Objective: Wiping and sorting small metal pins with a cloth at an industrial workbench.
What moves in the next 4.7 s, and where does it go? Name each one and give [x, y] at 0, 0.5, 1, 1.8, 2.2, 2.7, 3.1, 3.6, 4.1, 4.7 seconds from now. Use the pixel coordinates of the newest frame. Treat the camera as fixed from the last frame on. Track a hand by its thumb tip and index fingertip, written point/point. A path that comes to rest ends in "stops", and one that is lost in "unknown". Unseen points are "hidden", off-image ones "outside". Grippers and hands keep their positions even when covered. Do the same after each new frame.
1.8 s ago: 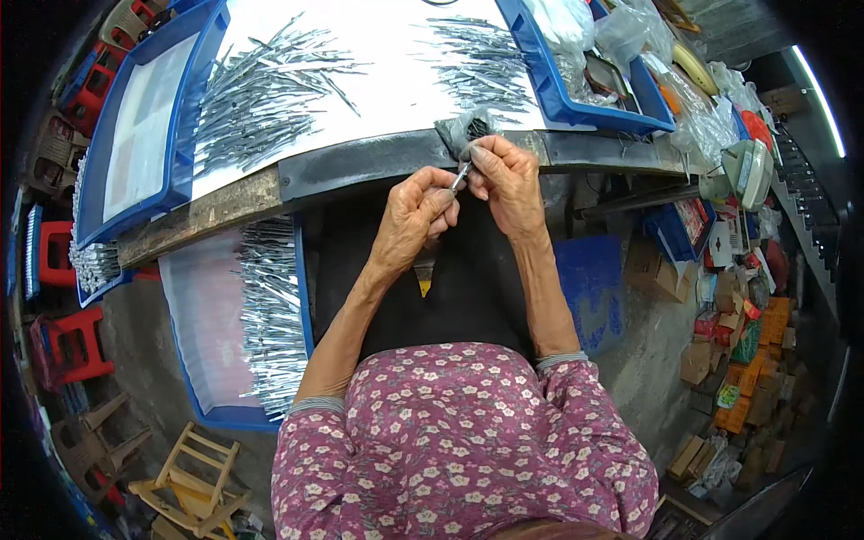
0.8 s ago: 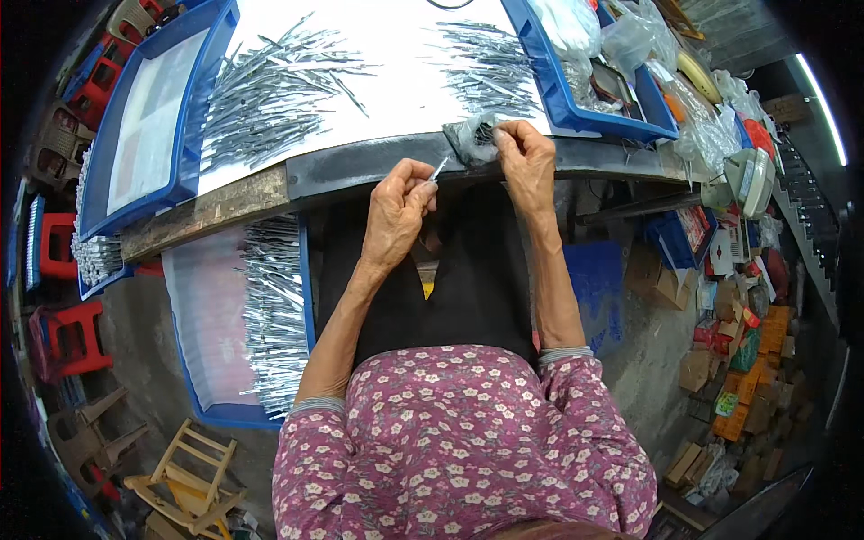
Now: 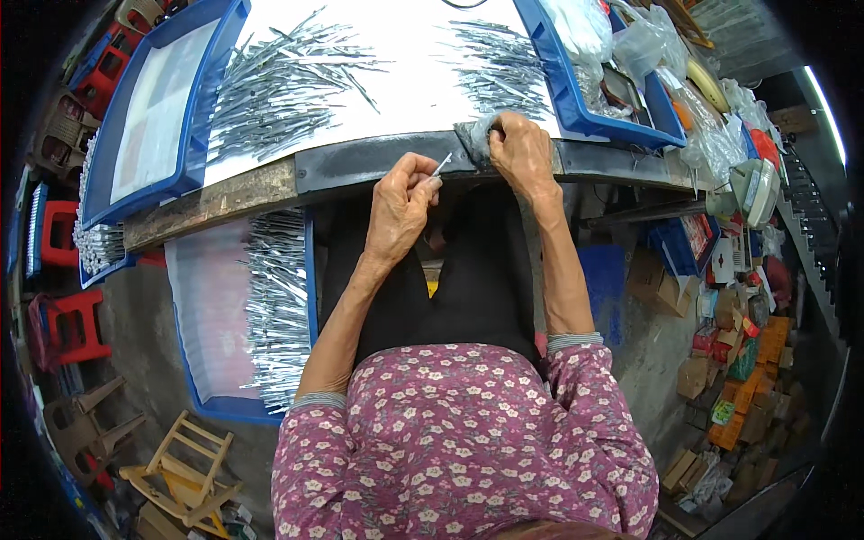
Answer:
slim silver metal pin: [440, 167] [445, 123] hidden hidden hidden hidden hidden hidden hidden hidden
slim silver metal pin: hidden hidden hidden hidden [381, 91] [459, 121] [478, 158] [476, 162] [470, 168] [472, 173]
left hand: [436, 179]/[437, 180] [437, 136]/[435, 131] [507, 77]/[511, 78] [380, 84]/[389, 80] [377, 89]/[382, 87] [444, 131]/[452, 130] [467, 173]/[472, 171] [464, 176]/[471, 174] [461, 178]/[470, 180] [464, 183]/[470, 184]
right hand: [497, 130]/[503, 132] [510, 136]/[516, 130] [503, 141]/[508, 140] [514, 138]/[517, 131] [501, 142]/[502, 132] [497, 141]/[495, 139] [503, 134]/[499, 133] [500, 137]/[496, 136] [494, 139]/[490, 142] [492, 149]/[490, 151]

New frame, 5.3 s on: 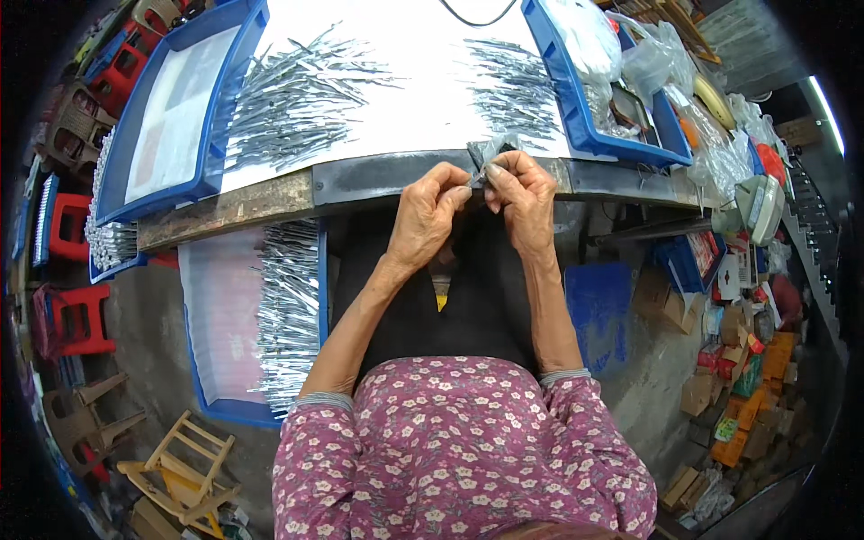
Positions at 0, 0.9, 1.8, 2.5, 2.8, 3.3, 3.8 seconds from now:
slim silver metal pin: [474, 181] [421, 126] stops
slim silver metal pin: hidden hidden hidden [412, 79] [437, 173] [480, 192] [482, 197]
left hand: [466, 188]/[468, 186] [407, 94]/[410, 87] [382, 85]/[387, 78] [418, 77]/[417, 71] [443, 138]/[450, 132] [478, 201]/[476, 197] [479, 209]/[477, 204]
right hand: [497, 167]/[492, 167] [510, 158]/[512, 151] [511, 154]/[512, 148] [526, 145]/[529, 139] [506, 157]/[509, 141] [498, 178]/[498, 158] [507, 174]/[499, 163]

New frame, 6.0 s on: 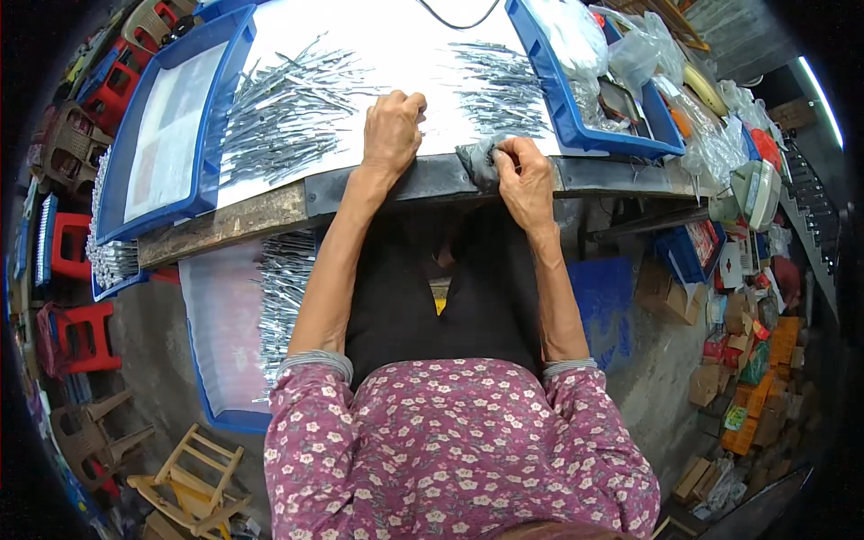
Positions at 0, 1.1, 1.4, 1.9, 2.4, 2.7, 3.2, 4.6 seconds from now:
slim silver metal pin: hidden hidden hidden [445, 90] [474, 186] [482, 194] [482, 199] [471, 196]
left hand: [420, 115]/[420, 111] [384, 94]/[389, 87] [392, 94]/[402, 89] [434, 98]/[438, 93] [473, 195]/[476, 187] [478, 208]/[478, 202] [482, 212]/[478, 206] [468, 210]/[464, 206]
right hand: [500, 151]/[500, 151] [501, 158]/[501, 155] [502, 154]/[503, 151] [517, 142]/[518, 144] [500, 170]/[501, 158] [501, 176]/[498, 170] [506, 175]/[500, 171] [500, 171]/[492, 173]

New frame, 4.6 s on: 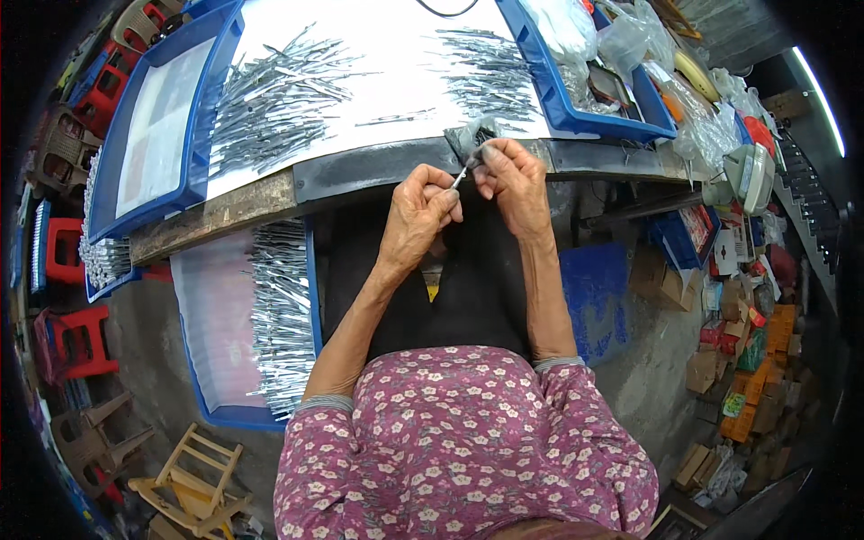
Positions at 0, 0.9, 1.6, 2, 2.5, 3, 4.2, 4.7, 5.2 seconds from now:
slim silver metal pin: [459, 178] [435, 174] [439, 177] [443, 181] [446, 186] [453, 187] [455, 183] [401, 157] [350, 146]
left hand: [456, 191]/[452, 188] [437, 187]/[435, 183] [440, 191]/[437, 187] [445, 194]/[442, 190] [445, 198]/[444, 195] [450, 200]/[450, 195] [457, 195]/[455, 188] [403, 168]/[402, 163] [347, 161]/[348, 157]
right hand: [488, 152]/[480, 155] [479, 139]/[483, 133] [485, 133]/[487, 134] [491, 133]/[489, 139] [494, 136]/[494, 144] [503, 131]/[502, 136] [499, 151]/[498, 155] [502, 154]/[501, 154] [496, 159]/[495, 159]

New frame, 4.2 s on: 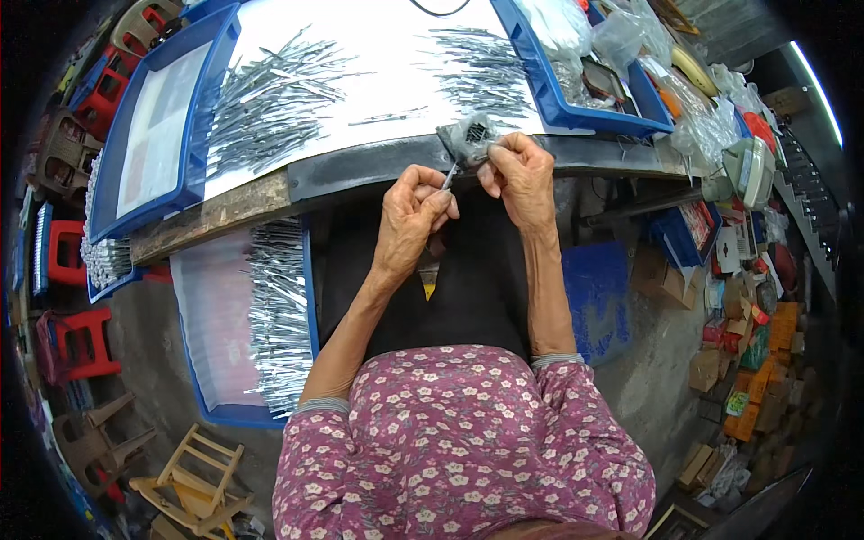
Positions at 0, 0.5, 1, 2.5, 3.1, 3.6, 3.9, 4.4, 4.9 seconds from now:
slim silver metal pin: [448, 180] [395, 154] [345, 144] [312, 135] [332, 141] [351, 148] [365, 153] [428, 185] [428, 192]
two-pronged silver metal piece: hidden hidden hidden hidden [321, 143] [319, 127] [387, 164] [444, 188] [449, 189]
left hand: [450, 191]/[448, 184] [397, 165]/[396, 160] [343, 159]/[343, 155] [304, 147]/[301, 139] [310, 155]/[305, 148] [314, 143]/[310, 135] [389, 155]/[399, 164] [448, 193]/[450, 199] [449, 196]/[446, 207]
right hand: [493, 148]/[491, 152] [495, 150]/[495, 150] [490, 155]/[489, 156] [463, 170]/[463, 175] [454, 176]/[456, 181] [451, 176]/[453, 181] [458, 165]/[456, 169] [475, 147]/[468, 148] [479, 150]/[472, 152]

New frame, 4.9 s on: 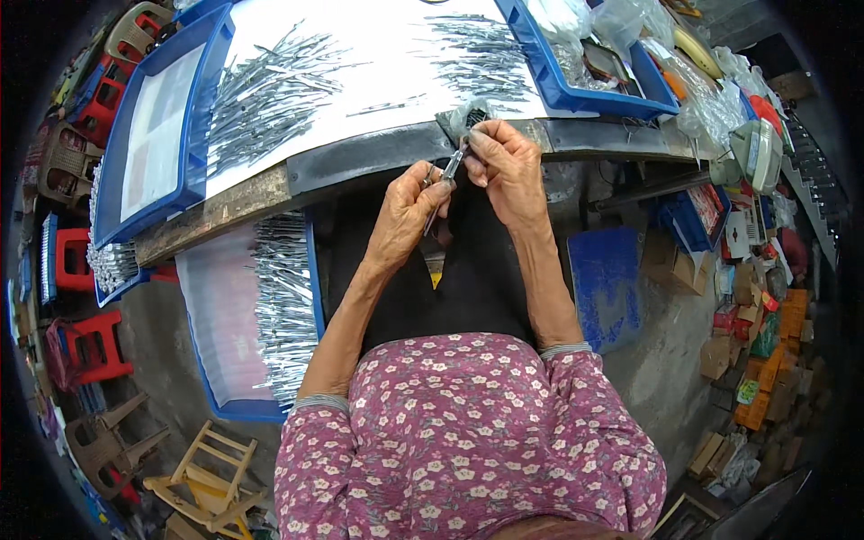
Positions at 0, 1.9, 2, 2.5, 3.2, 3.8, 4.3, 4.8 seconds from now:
slim silver metal pin: [427, 180] [417, 190] [416, 190] [414, 191] [418, 191] [413, 189] [410, 184] [419, 192]
right hand: [476, 135]/[470, 137] [481, 121]/[481, 115] [480, 121]/[480, 115] [484, 122]/[484, 121] [477, 127]/[477, 120] [496, 122]/[496, 120] [471, 167]/[470, 165] [456, 180]/[451, 179]

